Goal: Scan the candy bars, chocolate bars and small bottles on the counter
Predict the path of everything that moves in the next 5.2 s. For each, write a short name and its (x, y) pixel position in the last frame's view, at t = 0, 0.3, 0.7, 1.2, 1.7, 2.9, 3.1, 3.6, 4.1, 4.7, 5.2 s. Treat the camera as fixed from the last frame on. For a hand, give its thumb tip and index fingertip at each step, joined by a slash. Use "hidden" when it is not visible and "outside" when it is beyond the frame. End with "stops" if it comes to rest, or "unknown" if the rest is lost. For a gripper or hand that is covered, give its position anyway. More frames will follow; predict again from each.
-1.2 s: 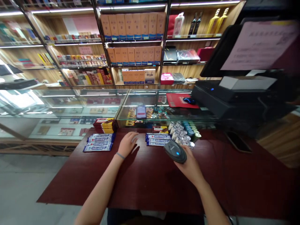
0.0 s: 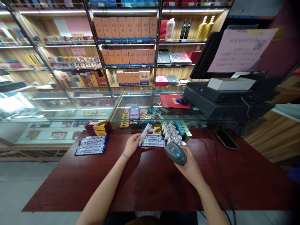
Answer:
gray handheld barcode scanner: (176, 153) (166, 152) (159, 152) (157, 150) (149, 151) (172, 152) (178, 153) (174, 152) (157, 151) (153, 150) (140, 152)
blue and white candy bar: (145, 134) (135, 141) (135, 143) (128, 138) (91, 144) hidden hidden hidden hidden hidden hidden
blue and white candy bar: hidden hidden hidden hidden hidden (155, 144) (155, 144) (144, 136) (136, 140) (127, 132) (94, 148)
left hand: (140, 137)/(143, 136) (134, 141)/(136, 141) (135, 144)/(137, 145) (128, 143)/(129, 139) (90, 148)/(93, 146) (145, 143)/(147, 138) (150, 144)/(153, 139) (141, 140)/(143, 138) (134, 141)/(137, 142) (123, 138)/(124, 136) (83, 152)/(88, 149)
right hand: (176, 160)/(175, 151) (167, 158)/(166, 149) (159, 158)/(158, 150) (158, 156)/(156, 148) (149, 156)/(149, 149) (172, 159)/(172, 149) (178, 160)/(177, 150) (174, 158)/(174, 149) (157, 158)/(156, 149) (153, 156)/(152, 148) (142, 157)/(141, 149)

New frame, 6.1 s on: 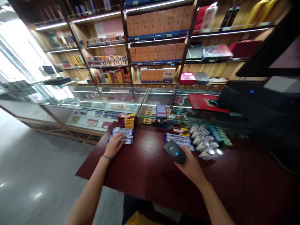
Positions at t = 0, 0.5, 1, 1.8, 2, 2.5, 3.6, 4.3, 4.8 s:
gray handheld barcode scanner: (175, 152) (205, 159) (219, 165) (193, 154) (192, 154) (178, 147) (171, 147) (205, 157) (209, 159)
blue and white candy bar: hidden (180, 145) (180, 145) (166, 140) (166, 140) (144, 128) (126, 131) (123, 131) (123, 131)
left hand: (124, 141)/(127, 137) (170, 144)/(173, 140) (180, 147)/(181, 145) (166, 140)/(168, 143) (165, 139)/(167, 141) (140, 132)/(141, 128) (124, 131)/(125, 129) (172, 143)/(175, 140) (175, 142)/(176, 140)
right hand: (176, 159)/(175, 150) (206, 167)/(205, 156) (219, 172)/(219, 163) (193, 162)/(194, 154) (193, 161)/(193, 153) (178, 154)/(178, 145) (172, 154)/(171, 145) (205, 164)/(205, 154) (209, 165)/(209, 156)

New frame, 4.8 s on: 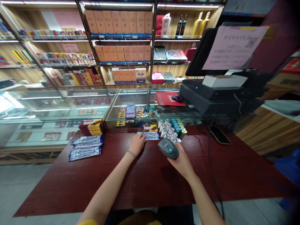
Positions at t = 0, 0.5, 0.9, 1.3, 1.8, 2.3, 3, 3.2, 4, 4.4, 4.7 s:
gray handheld barcode scanner: (168, 149) (167, 149) (166, 148) (153, 147) (150, 145) (136, 147) (139, 146) (150, 147) (174, 149) (165, 147) (158, 149)
blue and white candy bar: (150, 137) (150, 138) (138, 134) (135, 137) (127, 127) (90, 141) (91, 142) (87, 141) stops
blue and white candy bar: hidden (129, 144) (129, 144) (129, 144) (129, 144) (129, 144) (129, 144) (129, 144) (151, 139) (138, 139) (137, 139)
left hand: (145, 140)/(146, 137) (145, 142)/(147, 139) (136, 139)/(138, 137) (133, 139)/(135, 141) (123, 134)/(125, 131) (81, 147)/(86, 143) (87, 145)/(90, 140) (111, 140)/(112, 135) (146, 142)/(147, 141) (137, 139)/(139, 141) (136, 140)/(138, 143)
right hand: (169, 155)/(168, 147) (168, 156)/(167, 147) (166, 153)/(166, 145) (154, 153)/(154, 146) (150, 151)/(149, 143) (137, 153)/(136, 146) (141, 152)/(140, 144) (150, 152)/(150, 145) (174, 155)/(174, 147) (165, 154)/(165, 145) (159, 155)/(159, 148)

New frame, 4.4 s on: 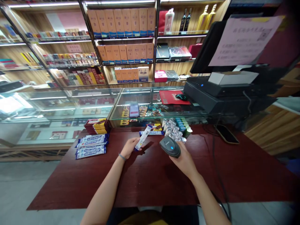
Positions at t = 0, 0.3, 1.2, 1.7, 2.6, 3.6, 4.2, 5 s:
gray handheld barcode scanner: (170, 147) (163, 148) (152, 146) (148, 147) (164, 146) (176, 147) (161, 149) (154, 147)
blue and white candy bar: (143, 138) (141, 138) (103, 139) (89, 147) (91, 148) (91, 148) (91, 148) hidden
blue and white candy bar: (155, 133) (155, 133) (155, 133) (155, 133) (155, 133) (154, 134) (140, 139) (112, 135)
left hand: (141, 138)/(144, 140) (140, 139)/(142, 142) (101, 144)/(103, 139) (87, 151)/(91, 148) (128, 138)/(131, 135) (146, 136)/(148, 136) (139, 140)/(140, 140) (105, 143)/(106, 140)
right hand: (170, 153)/(170, 144) (164, 154)/(163, 148) (153, 152)/(152, 145) (148, 152)/(148, 146) (164, 152)/(164, 143) (176, 154)/(176, 145) (163, 156)/(162, 148) (154, 152)/(154, 145)

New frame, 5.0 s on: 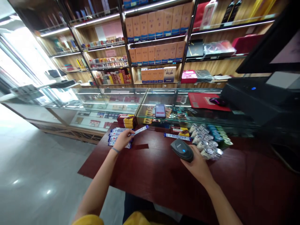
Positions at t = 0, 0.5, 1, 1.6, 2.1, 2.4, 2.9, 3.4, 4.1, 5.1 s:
gray handheld barcode scanner: (182, 151) (172, 149) (169, 148) (195, 152) (216, 159) (212, 159) (197, 156) (195, 154) (162, 145) (181, 147)
blue and white candy bar: (139, 131) (121, 140) (121, 142) (120, 141) (120, 141) (120, 141) (120, 141) (120, 141) hidden hidden
blue and white candy bar: (177, 137) (177, 137) (177, 137) (177, 137) (177, 137) (180, 140) (169, 139) (169, 138) (123, 132) (122, 132)
left hand: (133, 136)/(134, 134) (113, 143)/(116, 143) (116, 144)/(119, 142) (160, 137)/(163, 133) (176, 141)/(179, 137) (175, 141)/(177, 140) (169, 139)/(170, 140) (169, 138)/(170, 138) (118, 135)/(122, 131) (146, 132)/(148, 128)
right hand: (182, 156)/(182, 148) (173, 154)/(173, 148) (169, 154)/(169, 148) (195, 158)/(195, 149) (216, 165)/(216, 156) (213, 166)/(213, 158) (198, 164)/(198, 153) (195, 160)/(195, 150) (163, 151)/(163, 144) (181, 153)/(182, 146)

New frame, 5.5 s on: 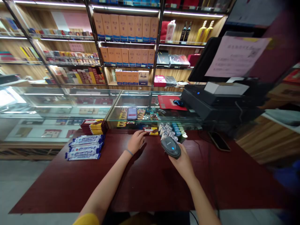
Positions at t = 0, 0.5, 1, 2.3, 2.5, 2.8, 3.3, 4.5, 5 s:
gray handheld barcode scanner: (171, 148) (175, 148) (173, 149) (146, 149) (148, 148) (148, 147) (146, 146) (173, 147) (180, 149)
brown and yellow chocolate bar: (151, 130) (152, 131) (143, 131) (124, 133) (122, 130) (100, 125) (91, 122) (95, 121) (95, 121)
left hand: (143, 138)/(146, 133) (150, 137)/(153, 131) (139, 132)/(141, 130) (126, 136)/(123, 134) (121, 133)/(122, 132) (102, 129)/(102, 125) (88, 128)/(92, 122) (144, 136)/(147, 131) (153, 135)/(155, 133)
right hand: (170, 153)/(171, 145) (174, 154)/(175, 147) (172, 154)/(172, 147) (147, 155)/(146, 148) (148, 154)/(148, 148) (147, 152)/(148, 147) (145, 151)/(146, 146) (172, 152)/(173, 145) (180, 154)/(180, 149)

